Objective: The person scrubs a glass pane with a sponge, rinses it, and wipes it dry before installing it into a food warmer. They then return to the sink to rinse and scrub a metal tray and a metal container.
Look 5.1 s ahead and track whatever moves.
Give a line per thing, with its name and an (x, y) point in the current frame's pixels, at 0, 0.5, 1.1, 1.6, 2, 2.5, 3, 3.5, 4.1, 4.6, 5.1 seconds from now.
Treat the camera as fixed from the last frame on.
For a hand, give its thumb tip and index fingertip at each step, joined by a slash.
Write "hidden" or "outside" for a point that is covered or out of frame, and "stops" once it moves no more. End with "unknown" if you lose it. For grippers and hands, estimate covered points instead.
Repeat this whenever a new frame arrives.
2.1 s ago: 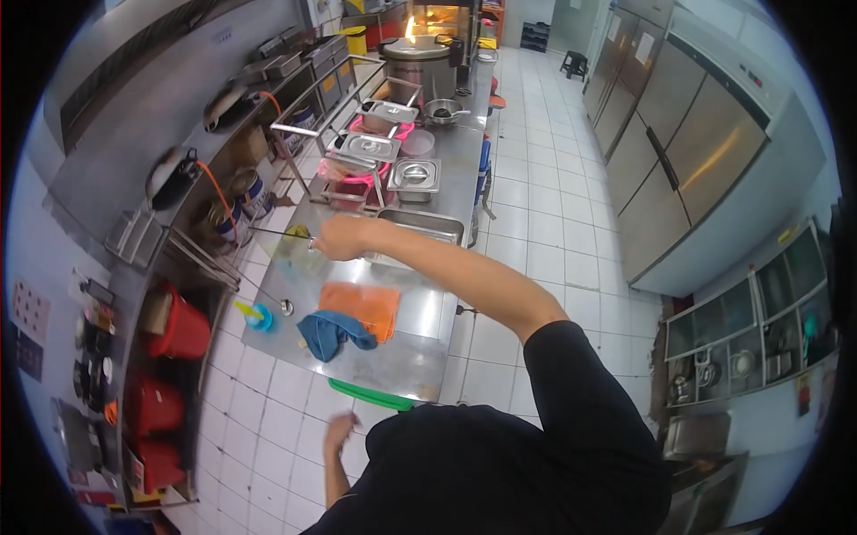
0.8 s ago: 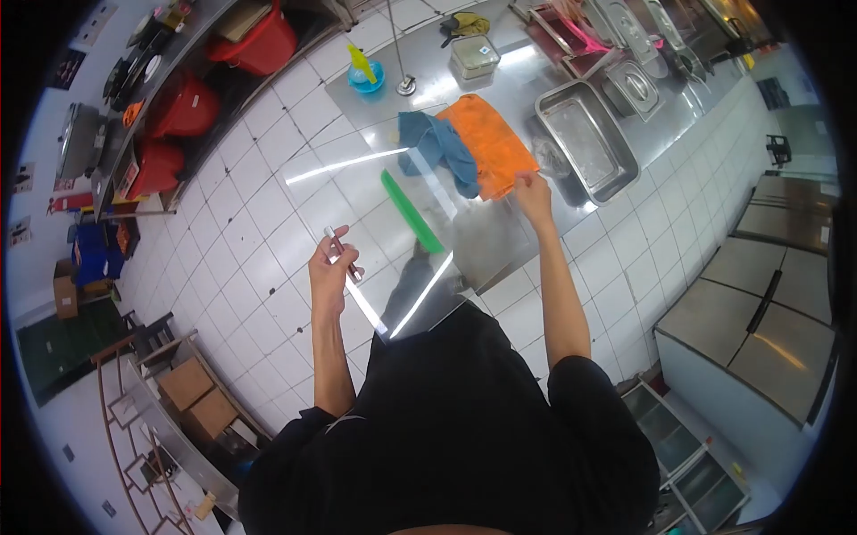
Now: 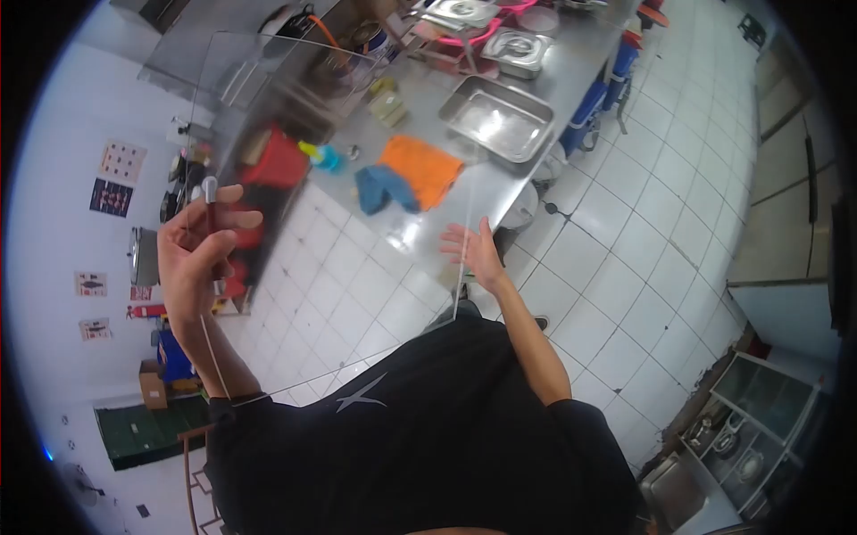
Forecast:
clear glass pane with handle: (341, 234) (577, 206) (759, 144) (768, 92) (754, 52) (727, 16) outside outside outside outside outside
left hand: (226, 235)/(233, 194) (573, 146)/(563, 123) (764, 86)/(753, 87) unknown
right hand: (488, 217)/(447, 229) (691, 252)/(646, 241) (787, 248)/(769, 223) (813, 155)/(798, 140) unknown

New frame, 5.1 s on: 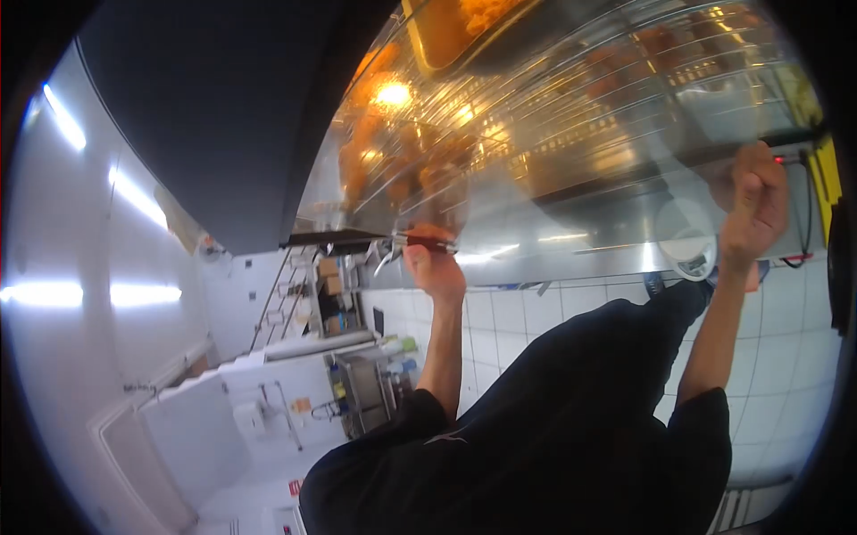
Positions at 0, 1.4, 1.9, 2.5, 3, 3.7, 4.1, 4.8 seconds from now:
clear glass pane with handle: (576, 167) (542, 162) (531, 168) (490, 188) (473, 163) (456, 197) stops
left hand: (407, 247)/(421, 227) (412, 223)/(414, 203) (411, 224)/(409, 205) (390, 239)/(388, 238) (377, 237)/(378, 240) (503, 303)/(495, 303) (619, 425)/(613, 423) (603, 455)/(610, 454)
right hand: (746, 172)/(742, 168) (697, 93)/(702, 106) (675, 104)/(681, 115) (632, 180)/(633, 171) (732, 183)/(751, 182) (730, 181)/(744, 163) (733, 194)/(742, 178) (640, 339)/(644, 337)

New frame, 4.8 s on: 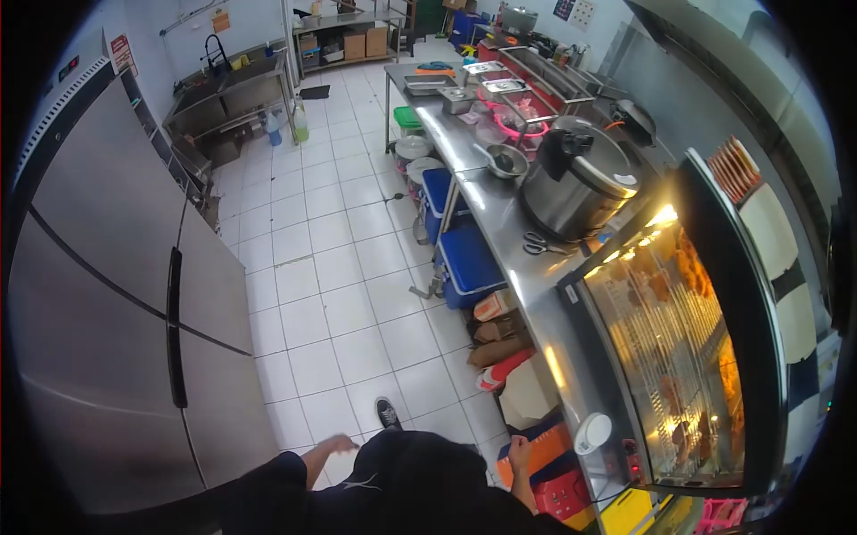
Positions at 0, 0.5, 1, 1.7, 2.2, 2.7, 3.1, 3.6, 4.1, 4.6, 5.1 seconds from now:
rectangular stainless steel tray: (428, 84) (428, 84) (428, 84) (428, 84) (428, 84) (414, 77) (306, 47) (241, 54) (197, 65) (186, 73) (191, 87)
left hand: (358, 447)/(354, 450) (346, 414)/(346, 413) (292, 318)/(296, 325) (291, 236)/(295, 246) (314, 117)/(315, 123) (247, 178)/(248, 183) (261, 145)/(262, 151) (239, 63)/(233, 68) (187, 79)/(182, 81) (177, 88)/(175, 86) (184, 96)/(183, 97)
right hand: (521, 433)/(519, 434) (449, 395)/(439, 403) (401, 279)/(403, 293) (402, 217)/(402, 228) (405, 100)/(402, 105) (401, 85)/(405, 90) (311, 52)/(311, 54) (246, 60)/(246, 62) (230, 69)/(230, 72) (224, 72)/(225, 68) (209, 61)/(210, 59)

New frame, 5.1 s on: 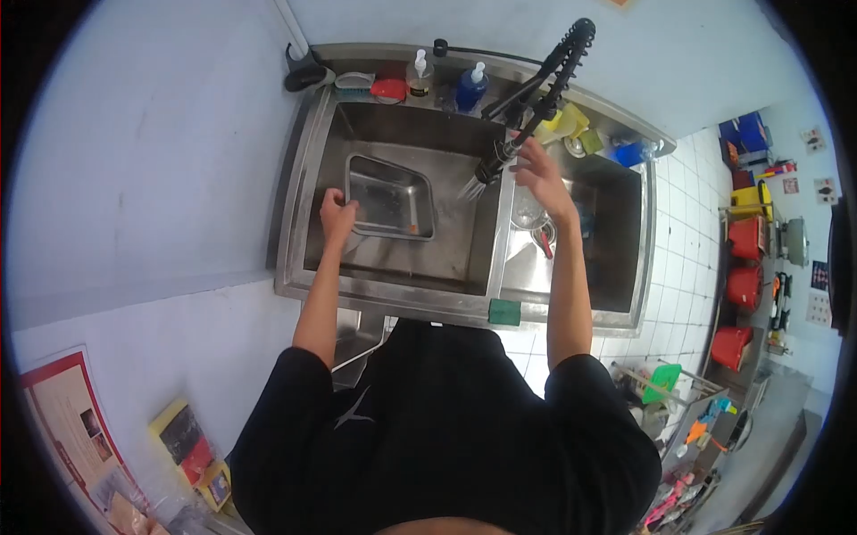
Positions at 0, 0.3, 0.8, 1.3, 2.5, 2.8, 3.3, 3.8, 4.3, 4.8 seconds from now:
rectangular stainless steel tray: (390, 198) (414, 207) (412, 191) (403, 189) (443, 206) (444, 194) (433, 198) (419, 189) (415, 177) (405, 190)
black spring-neck spray faucet: (536, 110) (519, 119) (526, 125) (531, 132) (541, 91) (542, 92) (544, 106) stops
left hand: (352, 205)/(343, 199) (369, 202)/(359, 195) (371, 189)/(360, 173) (360, 187)/(346, 192) (423, 199)/(402, 175) (404, 197)/(391, 174) (395, 216)/(384, 193) (390, 214)/(377, 193) (383, 200)/(370, 181) (364, 228)/(352, 205)
right hand: (518, 165)/(516, 137) (473, 145)/(472, 142) (489, 148)/(487, 151) (486, 143)/(480, 142) (495, 166)/(490, 146) (509, 174)/(494, 143) (483, 71)/(480, 71) (474, 68)/(478, 69) (469, 61)/(472, 59) (560, 113)/(553, 106)

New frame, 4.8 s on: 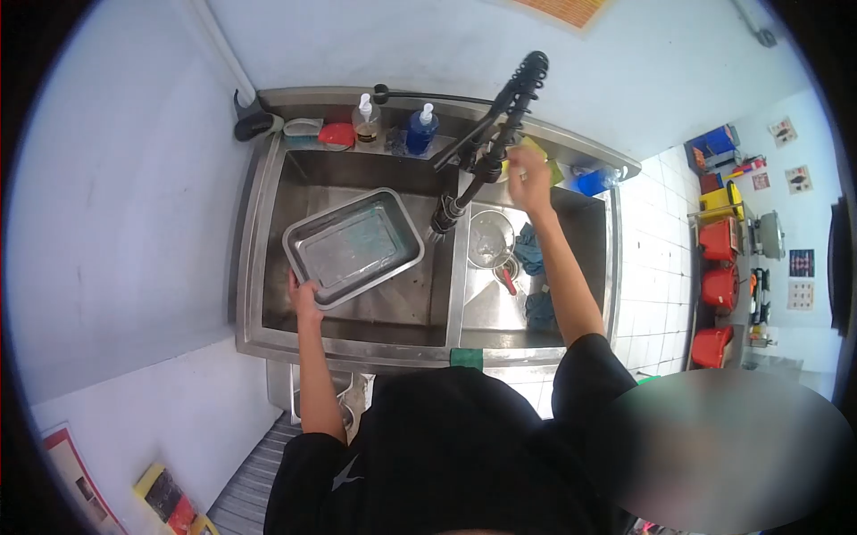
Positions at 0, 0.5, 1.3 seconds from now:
rectangular stainless steel tray: (354, 247) (428, 255) (453, 249)
yellow sponge: hidden (506, 161) (453, 263)
left hand: (316, 287)/(303, 262) (376, 281)/(369, 255) (403, 237)/(403, 239)
right hand: (510, 157)/(504, 151) (506, 148)/(517, 150) (449, 262)/(452, 249)

